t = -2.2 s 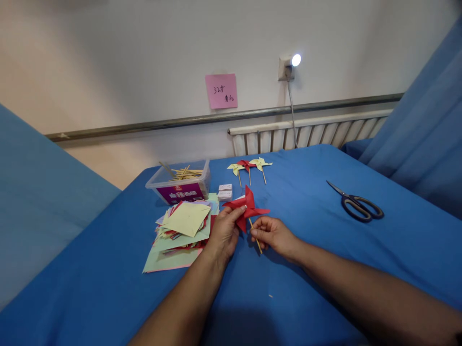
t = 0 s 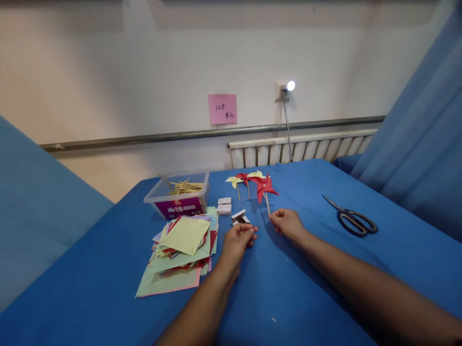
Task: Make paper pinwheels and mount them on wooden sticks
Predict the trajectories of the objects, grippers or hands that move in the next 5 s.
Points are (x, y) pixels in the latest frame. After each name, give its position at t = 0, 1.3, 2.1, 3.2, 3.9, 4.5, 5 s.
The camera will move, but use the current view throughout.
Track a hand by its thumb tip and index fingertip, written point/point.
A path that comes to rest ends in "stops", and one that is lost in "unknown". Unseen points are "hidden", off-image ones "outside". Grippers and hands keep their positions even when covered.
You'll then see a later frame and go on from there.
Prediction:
red paper pinwheel on a stick: (263, 188) (267, 176) stops
left hand: (256, 229)/(253, 228) (262, 244)/(264, 244) (263, 244)/(264, 244) (264, 249)/(268, 245) (211, 189)/(210, 191) (175, 196)/(174, 194) (173, 188)/(170, 192)
right hand: (268, 216)/(272, 222) (274, 188)/(275, 191) (274, 189)/(276, 191) (252, 227)/(250, 226) (250, 224)/(249, 228) (246, 231)/(244, 234) (246, 231)/(244, 234)

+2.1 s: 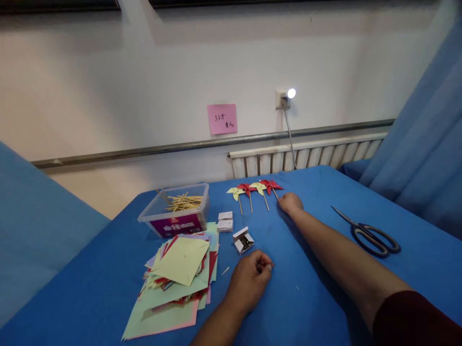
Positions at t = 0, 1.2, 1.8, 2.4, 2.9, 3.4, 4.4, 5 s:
wooden stick: hidden hidden hidden hidden hidden (265, 238) (270, 247) (270, 246)
yellow pinwheel paper square: (182, 259) (182, 259) (182, 259) (182, 259) (182, 259) (182, 259) (192, 257) (187, 250)
left hand: (271, 268)/(272, 268) (273, 276)/(277, 270) (211, 206)/(210, 207) (174, 211)/(173, 210) (171, 204)/(168, 208) (263, 265)/(263, 272) (203, 265)/(198, 260) (189, 264)/(193, 263)
right hand: (280, 200)/(281, 202) (257, 248)/(256, 246) (255, 245)/(255, 248) (251, 252)/(249, 255) (251, 252)/(249, 255) (263, 241)/(257, 239) (272, 247)/(274, 252) (267, 240)/(268, 242)

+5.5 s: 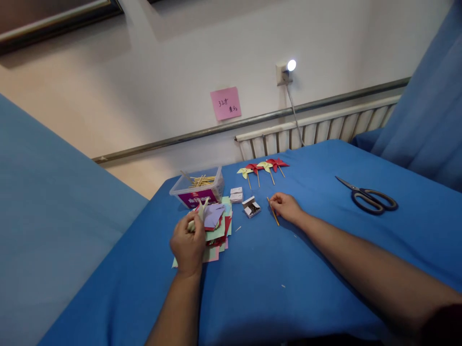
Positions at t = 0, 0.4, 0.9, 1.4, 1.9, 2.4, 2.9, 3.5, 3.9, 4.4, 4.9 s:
wooden stick: (274, 211) (275, 215) (277, 221) stops
yellow pinwheel paper square: (201, 211) (262, 209) (258, 206) (254, 207) (254, 206) (253, 208) (242, 208) (245, 208) stops
left hand: (195, 219)/(198, 217) (247, 199)/(247, 205) (241, 203)/(253, 204) (247, 207)/(247, 211) (246, 207)/(247, 212) (250, 209)/(252, 206) (246, 208)/(243, 201) (249, 209)/(247, 202) (251, 211)/(248, 203) (254, 212)/(253, 208) (258, 214)/(255, 209)
right hand: (270, 203)/(271, 205) (279, 184)/(268, 200) (265, 200)/(265, 202) (263, 203)/(266, 207) (263, 203)/(270, 208) (263, 205)/(270, 210) (259, 229)/(249, 219) (257, 223)/(254, 223) (259, 216)/(260, 217) stops

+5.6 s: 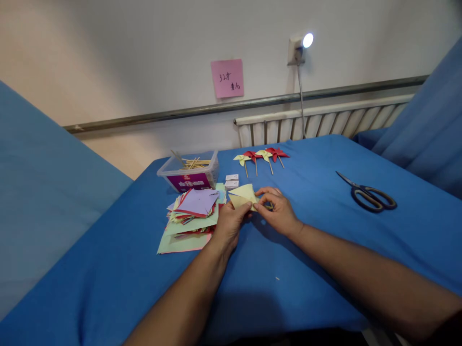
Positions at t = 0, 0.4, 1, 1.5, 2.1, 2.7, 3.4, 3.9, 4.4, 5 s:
yellow pinwheel paper square: (244, 196) (258, 208) (258, 209) (258, 196) (253, 199) (253, 199) (255, 199) (255, 199) (252, 200) (245, 197)
left hand: (254, 203)/(251, 197) (258, 212)/(257, 204) (259, 214)/(258, 202) (254, 202)/(251, 202) (254, 202)/(254, 203) (254, 203)/(252, 208) (254, 201)/(255, 203) (254, 201)/(253, 202) (253, 201)/(252, 202) (247, 200)/(248, 198)
right hand: (256, 205)/(260, 208) (265, 191)/(262, 197) (258, 214)/(254, 206) (258, 197)/(257, 190) (254, 204)/(252, 196) (254, 205)/(251, 196) (254, 203)/(252, 196) (256, 202)/(254, 195) (255, 206)/(253, 198) (253, 215)/(250, 209)

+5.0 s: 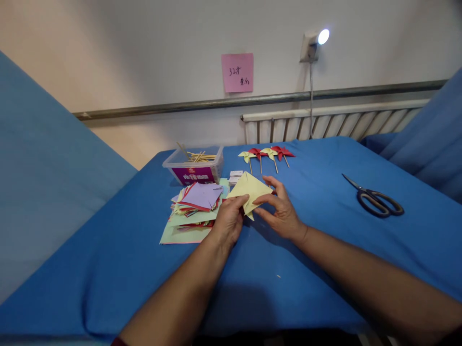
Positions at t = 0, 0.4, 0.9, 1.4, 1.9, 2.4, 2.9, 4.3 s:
yellow pinwheel paper square: (250, 192) (253, 193) (255, 195) (256, 195) (257, 196) (258, 197) (264, 202) (251, 193)
left hand: (252, 195)/(252, 194) (256, 197)/(256, 195) (258, 199)/(257, 198) (259, 199)/(257, 201) (259, 199)/(256, 203) (258, 202)/(253, 205) (262, 205)/(256, 207) (250, 194)/(247, 188)
right hand: (256, 210)/(254, 205) (263, 201)/(265, 204) (266, 203)/(266, 205) (266, 204)/(266, 206) (265, 204)/(266, 206) (264, 196)/(265, 192) (259, 201)/(257, 196) (259, 211)/(253, 206)

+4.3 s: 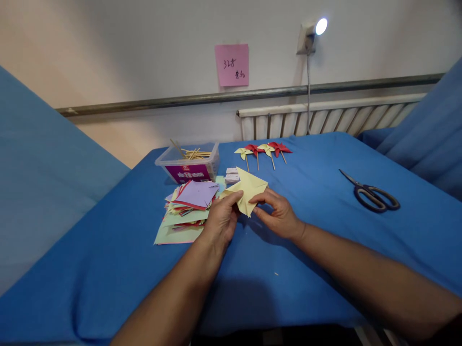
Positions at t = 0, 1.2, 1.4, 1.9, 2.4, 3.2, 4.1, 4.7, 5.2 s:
yellow pinwheel paper square: (247, 191) (252, 197) (252, 197) (253, 196) (259, 205) (262, 193) (249, 195) (246, 192) (252, 193)
left hand: (246, 193)/(243, 186) (256, 198)/(252, 199) (255, 197)/(253, 196) (255, 198)/(253, 195) (261, 205)/(257, 202) (257, 198)/(253, 196) (250, 193)/(248, 189) (246, 192)/(243, 186) (253, 195)/(252, 189)
right hand: (256, 210)/(249, 204) (255, 199)/(259, 206) (255, 200)/(259, 204) (257, 200)/(261, 204) (259, 196)/(260, 191) (261, 192)/(268, 184) (263, 191)/(268, 179) (256, 209)/(250, 202) (257, 199)/(261, 203)

